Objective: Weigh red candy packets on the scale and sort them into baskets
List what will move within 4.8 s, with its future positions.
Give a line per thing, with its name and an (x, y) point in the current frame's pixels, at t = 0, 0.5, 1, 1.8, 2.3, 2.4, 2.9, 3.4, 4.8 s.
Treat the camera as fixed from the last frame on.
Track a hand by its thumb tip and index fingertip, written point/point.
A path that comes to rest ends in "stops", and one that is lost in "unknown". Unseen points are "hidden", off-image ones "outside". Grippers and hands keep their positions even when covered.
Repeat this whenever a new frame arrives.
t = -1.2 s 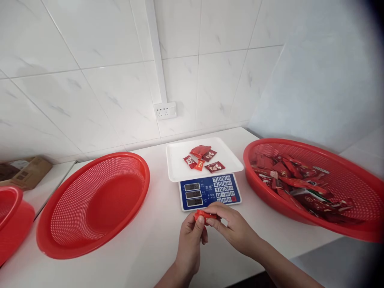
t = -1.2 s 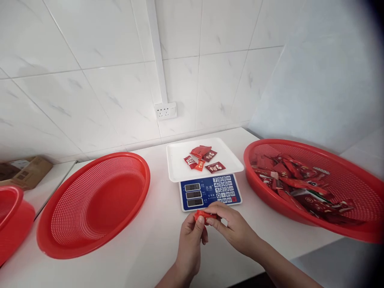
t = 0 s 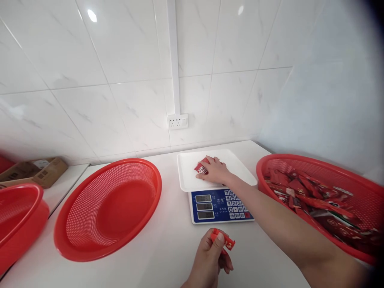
small bright red candy with gold print: (217, 237) (219, 238) (216, 238) (222, 241) (223, 244) (224, 245) (221, 240) (189, 219) (185, 203)
small bright red candy with gold print: (229, 242) (231, 245) (229, 243) (233, 249) (236, 252) (236, 254) (232, 248) (195, 218) (188, 203)
dark red packet with white lettering: (202, 169) (204, 145) (102, 223) stops
plain red candy packet: (204, 162) (202, 148) (137, 202) stops
bunch of small dark red and orange candy packets: (220, 175) (220, 175) (216, 172) (210, 168) (208, 168) (194, 161) (125, 206) stops
left hand: (221, 231)/(227, 241) (222, 232)/(228, 243) (222, 232)/(226, 243) (226, 237)/(229, 247) (228, 239)/(231, 250) (229, 240)/(231, 250) (226, 237)/(229, 248) (190, 215)/(197, 216) (187, 199)/(191, 196)
right hand: (197, 174)/(199, 163) (199, 150)/(196, 147) (159, 166)/(160, 155) (208, 172)/(207, 167) (204, 169)/(203, 163) (190, 163)/(191, 158) (141, 176)/(140, 167) (252, 199)/(249, 190) (284, 218)/(273, 211)

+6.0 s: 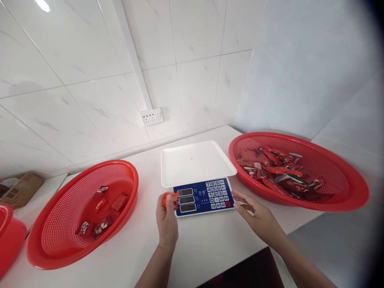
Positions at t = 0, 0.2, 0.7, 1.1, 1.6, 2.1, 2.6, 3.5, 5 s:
small bright red candy with gold print: (167, 199) (206, 213) (198, 211) (195, 212) (190, 206) (201, 215) (206, 219) (204, 220) (208, 227)
small bright red candy with gold print: (174, 197) (215, 212) (208, 216) (204, 216) (197, 205) (205, 163) stops
large flat red packet: hidden hidden hidden hidden hidden hidden (258, 147) (194, 170) (194, 170)
small dark red patterned packet: hidden hidden hidden hidden hidden hidden hidden (255, 164) (198, 158)
left hand: (173, 195)/(178, 195) (209, 208)/(211, 212) (203, 206)/(207, 214) (198, 206)/(204, 211) (194, 204)/(200, 210) (206, 213)/(207, 208) (214, 219)/(214, 214) (212, 220)/(209, 208) (219, 231)/(219, 221)
right hand: (232, 204)/(229, 191) (213, 216)/(206, 199) (246, 188)/(244, 175) (240, 197)/(238, 183) (199, 204)/(194, 206) (239, 164)/(231, 152) (260, 150)/(254, 147) (265, 167)/(260, 164) (215, 147)/(214, 142)

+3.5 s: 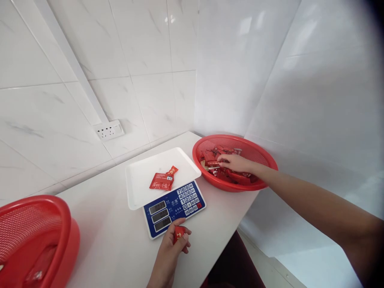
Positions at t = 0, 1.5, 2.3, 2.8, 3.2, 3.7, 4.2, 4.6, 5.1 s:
small bright red candy with gold print: (179, 234) (184, 240) (186, 237) (186, 241) (191, 245) (190, 243) (189, 244) (186, 242) (190, 244)
small dark red patterned packet: (214, 164) (166, 169) stops
long red packet with white edge: hidden hidden hidden hidden hidden (234, 161) (215, 155) (175, 166) (176, 175)
slim dark red packet: hidden hidden hidden hidden hidden hidden (227, 162) (186, 169) (211, 193)
left hand: (187, 231)/(183, 218) (194, 240)/(193, 229) (195, 235)/(193, 227) (198, 241)/(195, 230) (200, 250)/(200, 235) (199, 246)/(198, 234) (197, 244)/(198, 233) (197, 242)/(195, 231) (200, 253)/(198, 231)
right hand: (220, 165)/(216, 164) (179, 156)/(178, 151) unknown

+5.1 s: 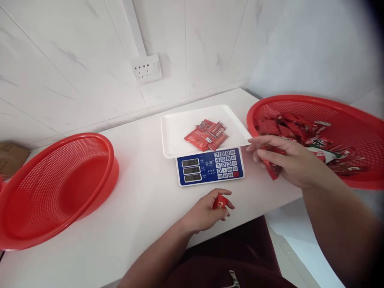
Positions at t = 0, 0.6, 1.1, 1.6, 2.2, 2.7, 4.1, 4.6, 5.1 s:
small bright red candy with gold print: (221, 202) (223, 201) (225, 194) (260, 173) (310, 142) hidden hidden hidden hidden
large flat red packet: (200, 139) (200, 139) (200, 139) (200, 139) (200, 139) (200, 139) (191, 137) (177, 128) (116, 167)
small dark red patterned packet: (206, 125) (206, 125) (206, 125) (206, 125) (206, 125) (212, 125) (97, 171) stops
slim dark red packet: (272, 163) (242, 195) (247, 193) hidden hidden hidden hidden hidden hidden
left hand: (232, 214)/(232, 195) (233, 207)/(225, 186) (229, 197)/(227, 197) (202, 181)/(202, 178) (127, 172)/(119, 165) (227, 143)/(212, 116) (176, 143)/(191, 128) (182, 128)/(184, 126) (161, 168)/(157, 158)
right hand: (253, 152)/(246, 145) (227, 196)/(232, 202) (233, 191)/(238, 198) unknown

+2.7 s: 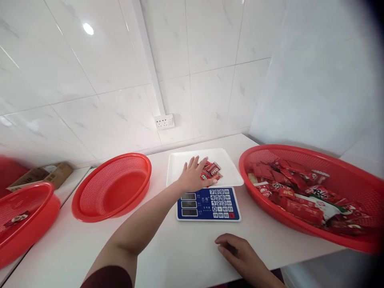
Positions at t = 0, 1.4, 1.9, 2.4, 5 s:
large flat red packet: (206, 175) (193, 173) (182, 164) (130, 190) (130, 190)
small dark red patterned packet: (208, 166) (116, 190) stops
left hand: (216, 182)/(207, 159) (178, 177)/(191, 166) (182, 166)/(185, 164) (161, 194)/(161, 187) (217, 246)/(227, 246)
right hand: (219, 245)/(215, 247) (221, 242)/(215, 241) (222, 241)/(216, 240) (301, 202)/(286, 189) (283, 208)/(272, 205)

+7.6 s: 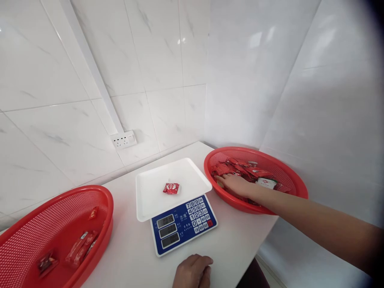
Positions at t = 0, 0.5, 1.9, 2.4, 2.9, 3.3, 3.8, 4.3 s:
square red packet with cartoon print: hidden (220, 168) (189, 186) stops
red packet with yellow emblem: hidden hidden hidden hidden hidden hidden (241, 181) (231, 180)
left hand: (206, 267)/(213, 263) (206, 272)/(215, 265) (206, 270)/(214, 265) (207, 270)/(215, 266) (208, 273)/(216, 267) (208, 274)/(217, 267) (207, 271)/(216, 266) (209, 275)/(218, 269)
right hand: (225, 188)/(215, 179) (222, 165)/(220, 165) (227, 173)/(225, 173) unknown

